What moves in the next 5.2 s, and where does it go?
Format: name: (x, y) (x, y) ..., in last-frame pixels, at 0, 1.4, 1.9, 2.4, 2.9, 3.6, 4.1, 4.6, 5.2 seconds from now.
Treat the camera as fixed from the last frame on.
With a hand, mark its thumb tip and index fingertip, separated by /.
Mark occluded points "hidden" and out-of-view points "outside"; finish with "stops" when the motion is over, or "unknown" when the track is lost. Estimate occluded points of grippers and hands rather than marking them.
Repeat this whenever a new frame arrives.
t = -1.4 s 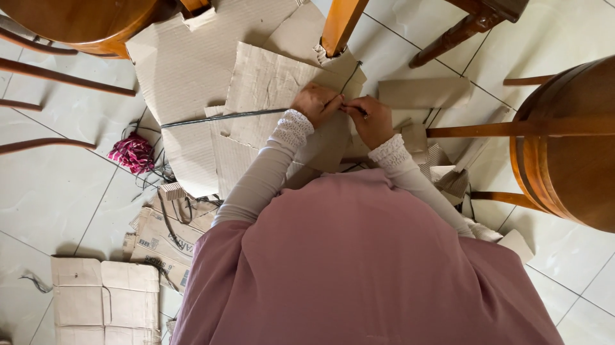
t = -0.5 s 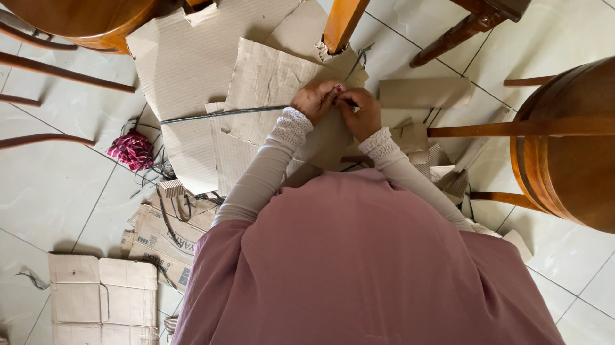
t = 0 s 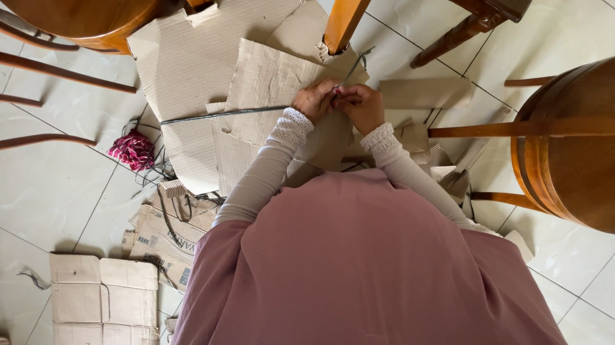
dark grey plastic string: (287, 107) (285, 107) (320, 105) (327, 106) (329, 106) (303, 105) (298, 114) (301, 107) (291, 107)
left hand: (336, 90)/(342, 89) (329, 81)/(333, 81) (313, 75)/(316, 78) (330, 85)/(336, 85) (336, 104)/(340, 107) (276, 81)/(286, 86) (364, 110)/(366, 113) (258, 86)/(218, 76) (351, 116)/(348, 93)
right hand: (336, 99)/(338, 91) (335, 99)/(340, 101) (347, 112)/(351, 115) (353, 95)/(362, 75) (349, 63)/(350, 76) (363, 98)/(368, 108) (344, 108)/(348, 110) (376, 83)/(376, 103) (383, 80)/(375, 97)

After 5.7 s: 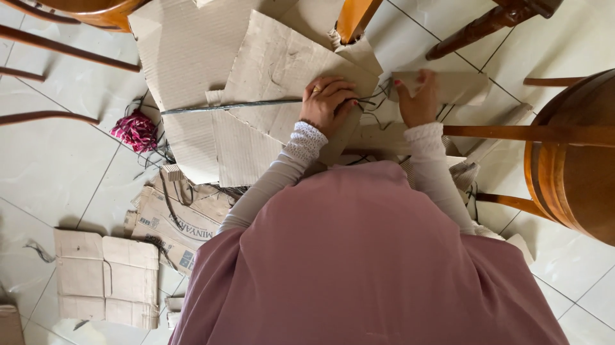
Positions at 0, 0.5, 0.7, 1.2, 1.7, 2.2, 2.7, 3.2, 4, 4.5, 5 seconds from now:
dark grey plastic string: (298, 100) (298, 100) (298, 99) (300, 101) (301, 104) (301, 104) (295, 105) (283, 109) (297, 112) (292, 113) (323, 117)
left hand: (356, 102)/(355, 97) (357, 102)/(354, 100) (356, 102)/(351, 101) (348, 95)/(346, 93) (356, 105)/(358, 103) (354, 105)/(355, 103) (339, 103)/(345, 106) (327, 95)/(334, 99) (354, 110)/(352, 113) (338, 94)/(345, 91) (324, 115)/(309, 88)
right hand: (397, 79)/(422, 68) (359, 99)/(363, 102) (359, 103)/(362, 106) (419, 90)/(415, 94) (372, 89)/(369, 95) (353, 102)/(356, 102) (388, 79)/(387, 85) (377, 88)/(381, 86) (361, 111)/(366, 103) (360, 105)/(357, 114) (352, 112)/(349, 113)

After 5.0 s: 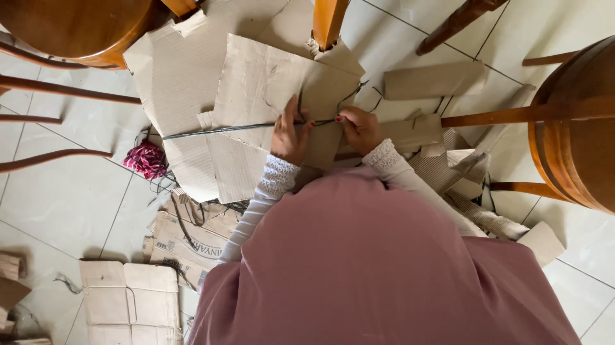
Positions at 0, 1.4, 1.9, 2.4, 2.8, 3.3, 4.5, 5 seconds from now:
dark grey plastic string: (312, 123) (286, 124) (283, 123) (285, 123) (285, 123) (285, 123) (370, 40) (370, 40)
left hand: (313, 121)/(294, 96) (330, 117)/(328, 116) (334, 123)/(335, 120) (333, 116)/(331, 115) (333, 113)/(331, 111) (333, 116)/(334, 111) (287, 180)/(298, 175) (308, 222)/(309, 216)
right hand: (341, 114)/(338, 116) (348, 111)/(348, 119) (331, 101)/(333, 109) (344, 120)/(339, 118) (335, 122)/(334, 120) (337, 116)/(341, 116) (353, 172)/(357, 164) (346, 203)/(350, 197)

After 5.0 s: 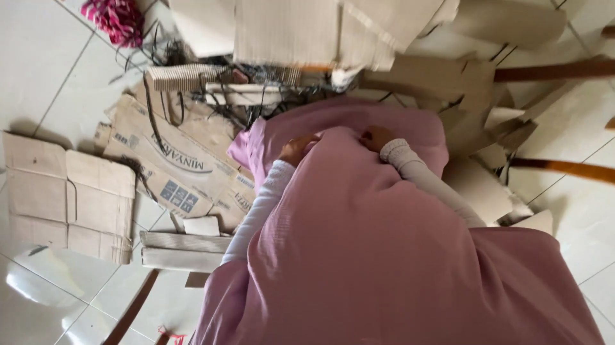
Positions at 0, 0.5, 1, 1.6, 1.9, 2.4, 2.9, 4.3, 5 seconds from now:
black-handled scissors: (236, 76) (236, 76) (236, 76) (249, 60) (228, 65) (295, 108) (448, 119) (591, 16) outside
left hand: (315, 145)/(319, 138) (313, 139)/(309, 129) (306, 142)/(299, 133) (292, 147)/(289, 138) (290, 148)/(288, 139) (301, 141)/(296, 131) (361, 96)/(373, 87) outside outside
right hand: (359, 139)/(363, 135) (322, 129)/(320, 123) (272, 96)/(270, 96) (265, 80)/(274, 72) (241, 83)/(255, 90) (311, 128)/(321, 125) (424, 136)/(422, 146) (549, 88)/(503, 102) (558, 18)/(485, 71)

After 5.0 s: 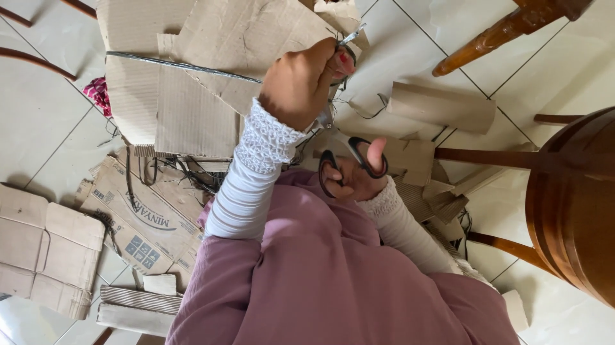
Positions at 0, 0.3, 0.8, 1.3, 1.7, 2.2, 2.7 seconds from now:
black-handled scissors: (341, 146) (339, 140) (343, 149) (324, 205) (299, 207) (249, 200) (216, 184)
short piece of grey string: hidden hidden (361, 75) (349, 166) (254, 216) (167, 236) (181, 223)
left hand: (340, 58)/(341, 69) (338, 67)/(348, 77) (339, 73)/(352, 91) (337, 170)/(331, 176) (247, 222)/(255, 222) (158, 260)/(166, 252) (181, 234)/(187, 229)
right hand: (385, 143)/(337, 180) (378, 132)/(345, 178) (371, 133)/(348, 181) (322, 207)/(324, 216) (313, 223)/(332, 223) (266, 201)/(282, 200) (230, 189)/(245, 185)

